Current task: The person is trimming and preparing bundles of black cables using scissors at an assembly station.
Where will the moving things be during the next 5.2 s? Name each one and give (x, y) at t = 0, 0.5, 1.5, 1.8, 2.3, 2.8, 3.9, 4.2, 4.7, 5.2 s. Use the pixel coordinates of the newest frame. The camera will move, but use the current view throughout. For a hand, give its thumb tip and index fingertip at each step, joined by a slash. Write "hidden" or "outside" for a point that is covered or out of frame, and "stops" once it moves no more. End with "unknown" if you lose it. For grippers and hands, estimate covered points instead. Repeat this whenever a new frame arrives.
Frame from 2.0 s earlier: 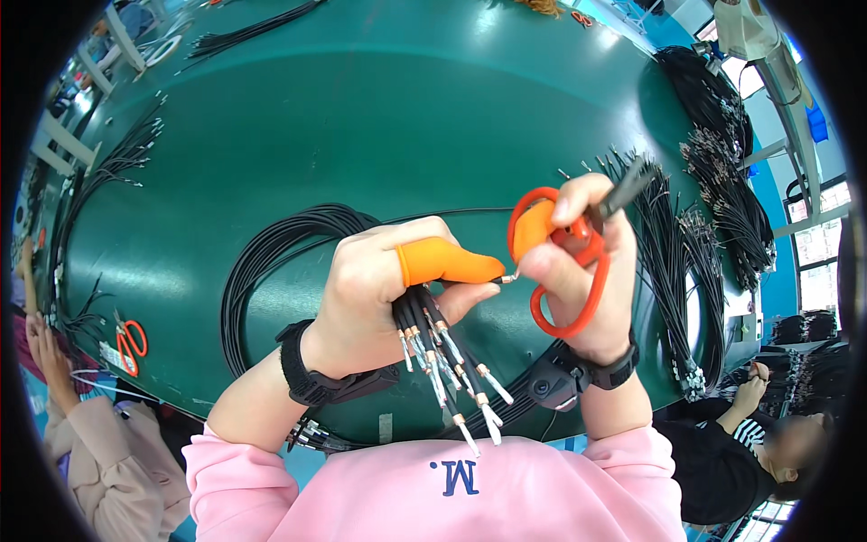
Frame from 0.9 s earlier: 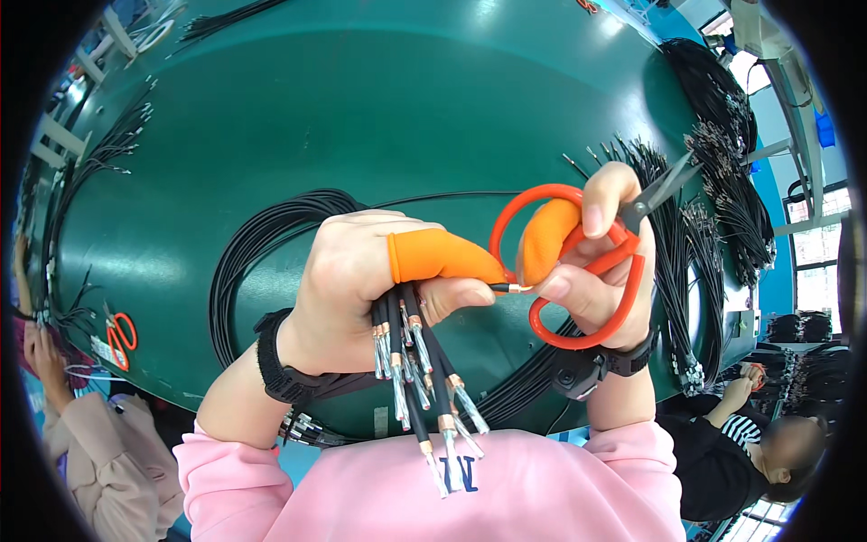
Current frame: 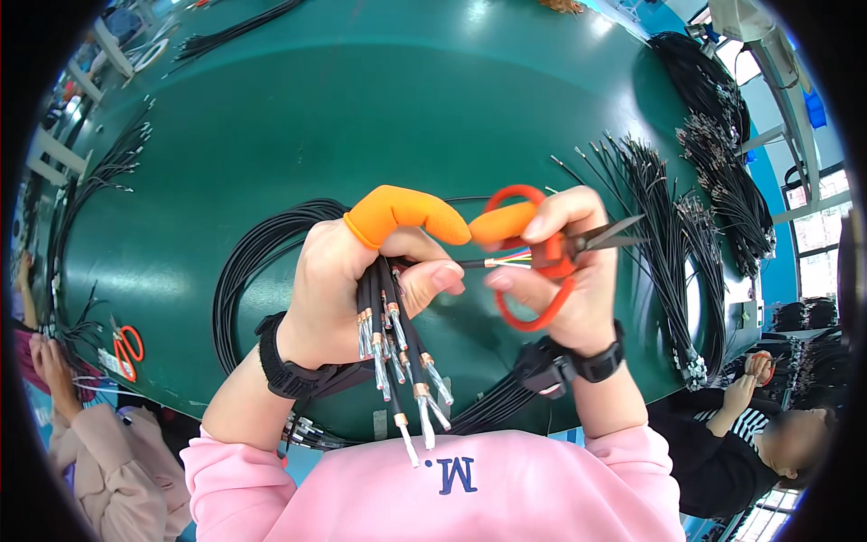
red-handled scissors: (558, 252) (575, 246) (574, 243) (520, 330) (512, 329) (496, 325) (610, 194) (529, 311) (584, 278) (525, 265)
bundle of black cables: (382, 298) (323, 308) (373, 300) (360, 314) (368, 316) (372, 320) (391, 295) (408, 294) (401, 293) (387, 307)
single black cable: (471, 263) (480, 256) (454, 247) (451, 254) (458, 257) (458, 250) hidden hidden hidden hidden
left hand: (466, 278)/(443, 238) (438, 263)/(401, 208) (449, 260)/(420, 248) (459, 275)/(429, 252) (461, 277)/(428, 259) (457, 273)/(432, 252) (461, 272)/(444, 240) (446, 289)/(458, 243) (467, 282)/(461, 236) (478, 288)/(452, 241)
right hand: (489, 278)/(529, 224) (474, 266)/(541, 226) (488, 311)/(537, 231) (478, 378)/(489, 339) (484, 373)/(484, 346) (505, 339)/(465, 350) (547, 184)/(573, 152) (474, 332)/(468, 313) (491, 297)/(505, 277) (460, 320)/(495, 231)

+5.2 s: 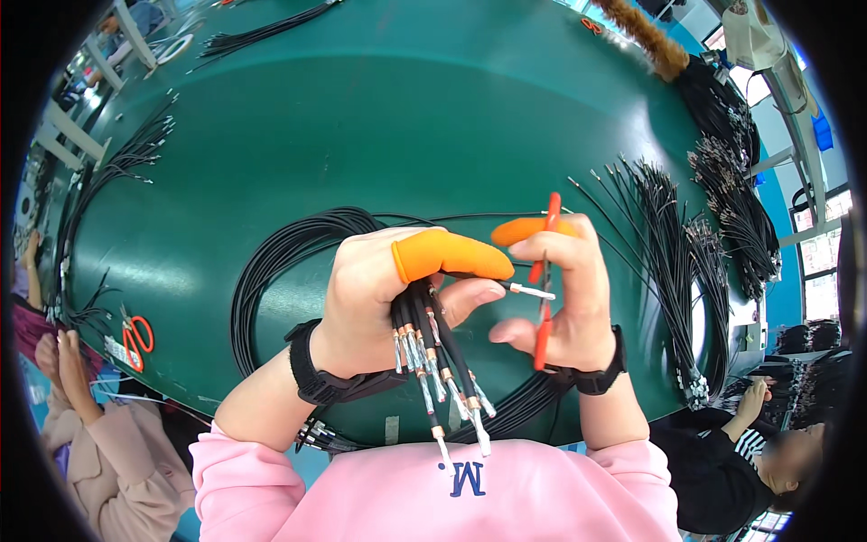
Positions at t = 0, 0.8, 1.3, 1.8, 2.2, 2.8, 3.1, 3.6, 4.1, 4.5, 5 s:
red-handled scissors: (546, 282) (525, 284) (525, 289) (573, 307) (588, 301) (580, 304) (606, 245) (607, 276) (594, 270) (594, 262) (562, 295)
bundle of black cables: (417, 314) (417, 318) (419, 317) (420, 309) (436, 313) (437, 318) (431, 311) (426, 316) (418, 305) (359, 308) (406, 331)
single black cable: (504, 285) (503, 288) (501, 286) (505, 273) (512, 283) (506, 294) (511, 283) (508, 283) (498, 278) (502, 262) (506, 294)
left hand: (504, 300)/(482, 256) (506, 311)/(482, 262) (495, 293)/(484, 268) (504, 285)/(480, 254) (488, 288)/(485, 265) (496, 301)/(491, 276) (492, 293)/(484, 265) (492, 291)/(481, 263) (506, 293)/(479, 249) (467, 247)/(451, 209) (497, 312)/(480, 269)
right hand: (482, 331)/(521, 249) (466, 329)/(497, 249) (467, 324)/(501, 256) (518, 340)/(547, 267) (531, 308)/(550, 294) (511, 312)/(545, 290) (532, 272)/(569, 228) (524, 312)/(577, 251) (530, 287)/(569, 238) (519, 284)/(582, 239) (486, 290)/(524, 278)

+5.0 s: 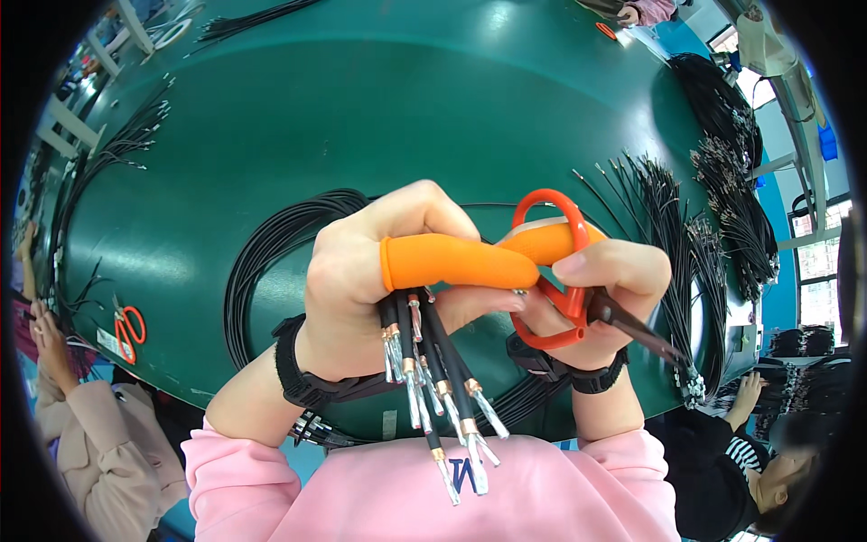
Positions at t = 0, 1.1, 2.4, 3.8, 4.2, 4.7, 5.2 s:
red-handled scissors: (576, 291) (557, 334) (627, 219) (614, 273) (592, 263) (521, 261) (521, 266)
bundle of black cables: (412, 325) (398, 306) (409, 291) (430, 276) (421, 288) (417, 296) (422, 295)
single black cable: (518, 289) (488, 255) (529, 207) hidden hidden hidden hidden
left hand: (506, 307)/(491, 262) (494, 273)/(464, 247) (501, 270)/(479, 232) (483, 257)/(493, 215) (495, 255)/(478, 225) (484, 264)/(485, 231) (492, 260)/(482, 236)
right hand: (497, 284)/(537, 272) (527, 382)/(528, 348) (572, 208)/(592, 181) (522, 254)/(583, 236) (518, 305)/(566, 214) (461, 308)/(493, 222) (462, 300)/(496, 227)

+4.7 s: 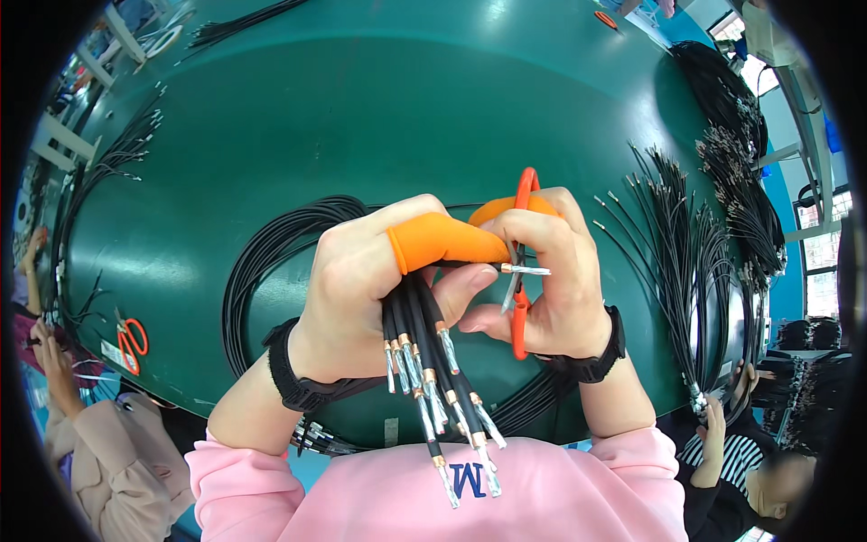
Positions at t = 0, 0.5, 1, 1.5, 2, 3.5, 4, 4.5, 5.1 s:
red-handled scissors: (520, 271) (521, 275) (570, 301) (546, 298) (578, 280) (569, 225) (545, 239) (570, 243) (570, 365)
bundle of black cables: (409, 312) (413, 312) (413, 303) (436, 308) (439, 312) (378, 296) (393, 307) (404, 297) (402, 300)
single black cable: (493, 266) (496, 266) (494, 251) (482, 276) (496, 276) (486, 255) (496, 284) (479, 256) (487, 248)
left hand: (480, 275)/(480, 241) (489, 272)/(476, 247) (485, 261)/(474, 241) (478, 279)/(476, 260) (492, 282)/(482, 264) (462, 230)/(458, 178) (502, 328)/(463, 259) (467, 258)/(445, 246) (464, 263)/(448, 252)
right hand: (458, 320)/(489, 231) (459, 311)/(493, 234) (504, 323)/(533, 248) (527, 307)/(512, 291) (514, 292)/(530, 270) (498, 270)/(535, 187) (485, 314)/(520, 190) (482, 271)/(546, 194) (556, 414)/(539, 347)

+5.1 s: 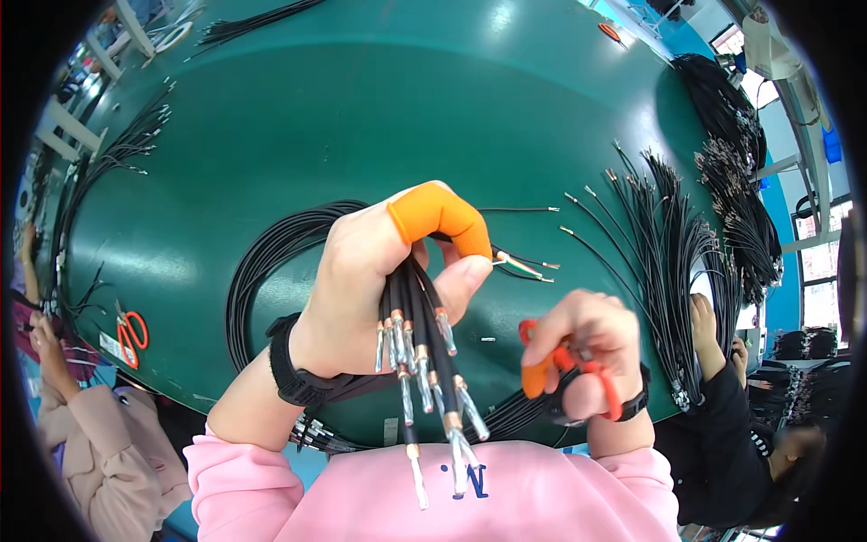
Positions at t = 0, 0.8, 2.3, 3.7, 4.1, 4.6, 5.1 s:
red-handled scissors: (569, 363) (518, 334) (534, 282) (540, 293) (532, 284) (618, 263) (601, 271)
bundle of black cables: (409, 298) (406, 305) (410, 314) (359, 314) (364, 304) (410, 308) (430, 317)
left hand: (470, 264)/(455, 254) (474, 268)/(462, 247) (503, 298)/(479, 271) (434, 262)/(421, 248) (417, 257)/(398, 244) (489, 290)/(486, 267) (496, 293)/(492, 270)
right hand: (556, 409)/(539, 347) (543, 333)/(481, 342) (472, 334)/(507, 251) (532, 289)/(555, 275) (513, 288)/(540, 279) (539, 300)/(590, 256) (509, 297)/(563, 259)

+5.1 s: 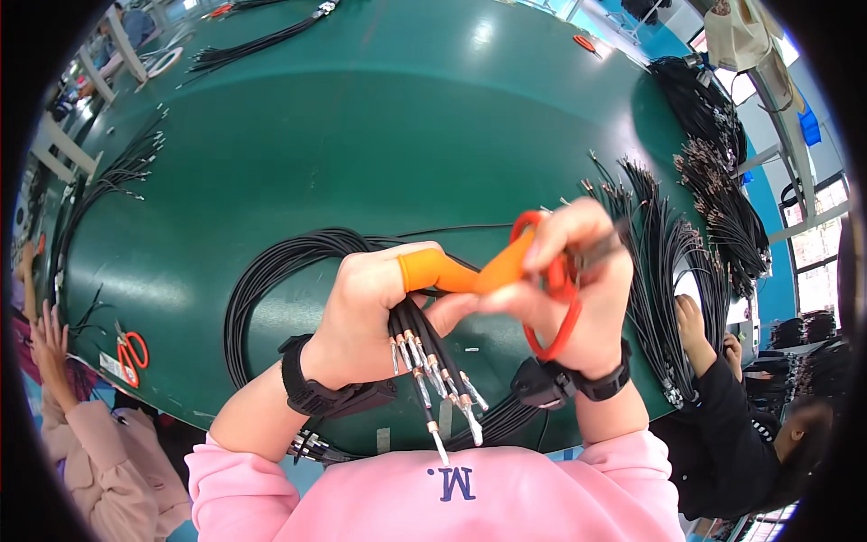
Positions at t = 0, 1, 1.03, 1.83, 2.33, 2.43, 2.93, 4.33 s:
red-handled scissors: (561, 274) (574, 286) (577, 292) (592, 279) (519, 238) (515, 230) (531, 232) (522, 267)
bundle of black cables: (409, 325) (405, 337) (405, 337) (397, 326) (382, 309) (385, 308) (342, 290) (392, 307)
single black cable: (474, 295) (486, 313) (486, 313) (480, 295) (458, 261) (461, 258) (476, 268) (464, 282)
left hand: (469, 301)/(464, 280) (477, 325)/(467, 296) (477, 325)/(469, 296) (483, 311)/(463, 282) (445, 273)/(442, 238) (443, 274)/(445, 237) (437, 269)/(414, 215) (442, 283)/(459, 254)
right hand: (477, 303)/(524, 265) (506, 322)/(545, 271) (507, 320)/(546, 273) (506, 328)/(566, 249) (446, 292)/(491, 209) (448, 281)/(487, 202) (486, 286)/(520, 203) (470, 269)/(499, 251)

